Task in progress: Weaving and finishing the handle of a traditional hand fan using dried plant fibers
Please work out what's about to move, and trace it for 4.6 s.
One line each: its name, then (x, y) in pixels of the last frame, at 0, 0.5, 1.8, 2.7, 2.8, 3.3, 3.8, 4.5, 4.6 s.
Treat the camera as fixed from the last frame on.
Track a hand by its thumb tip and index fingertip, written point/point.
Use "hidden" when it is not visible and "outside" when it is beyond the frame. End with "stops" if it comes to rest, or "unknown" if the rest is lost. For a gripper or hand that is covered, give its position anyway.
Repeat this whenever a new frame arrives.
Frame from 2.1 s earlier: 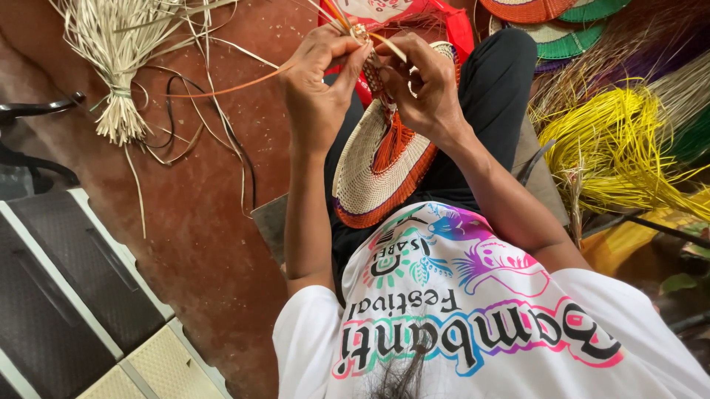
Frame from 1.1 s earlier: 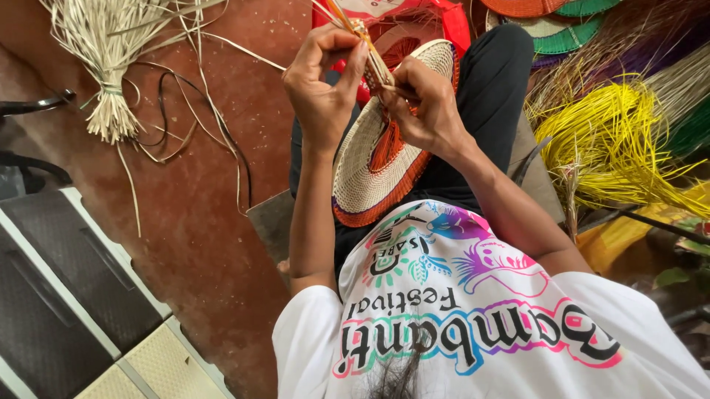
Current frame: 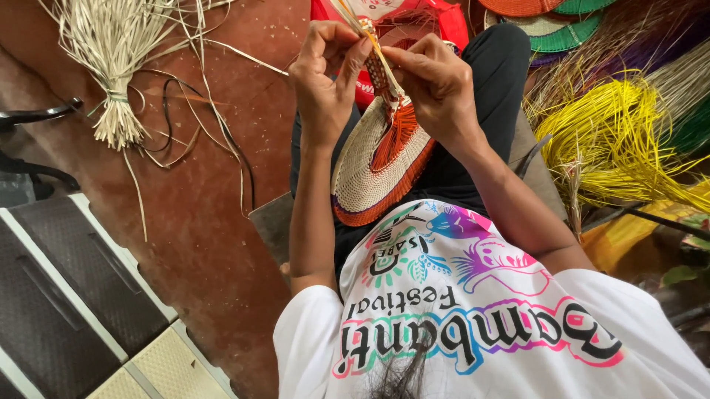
left hand: (371, 45)/(359, 40) (368, 48)/(357, 44) (366, 50)/(358, 47) (365, 51)/(357, 44) (370, 55)/(362, 49) (383, 62)/(371, 53) (383, 57)/(350, 18) (382, 52)/(379, 48) (386, 53)/(382, 46)
right hand: (397, 74)/(383, 52) (384, 68)/(384, 59) (383, 61)/(385, 60) (380, 75)/(388, 65) (379, 72)/(390, 63) (388, 73)/(396, 77) (391, 93)/(399, 95) (401, 67)/(410, 41) (400, 64)/(404, 51)

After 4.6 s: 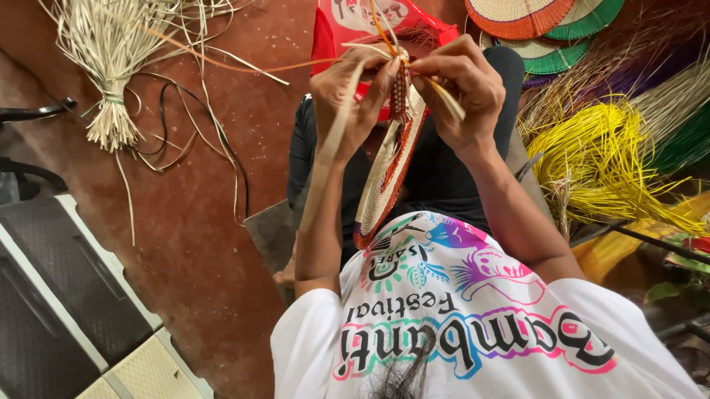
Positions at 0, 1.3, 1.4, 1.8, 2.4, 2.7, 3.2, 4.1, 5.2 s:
left hand: (398, 67)/(395, 60) (394, 57)/(392, 54) (396, 55)/(394, 51) (396, 53)/(391, 55) (397, 54)/(392, 45) (402, 78)/(390, 89) (413, 97)/(407, 96) (395, 49)/(386, 48) (407, 56)/(402, 55)
right hand: (410, 78)/(415, 65) (405, 86)/(405, 61) (408, 83)/(407, 60) (413, 85)/(406, 60) (410, 71)/(412, 69) (404, 69)/(406, 67) (405, 69)/(408, 66) (404, 73)/(408, 71) (397, 94)/(415, 74)

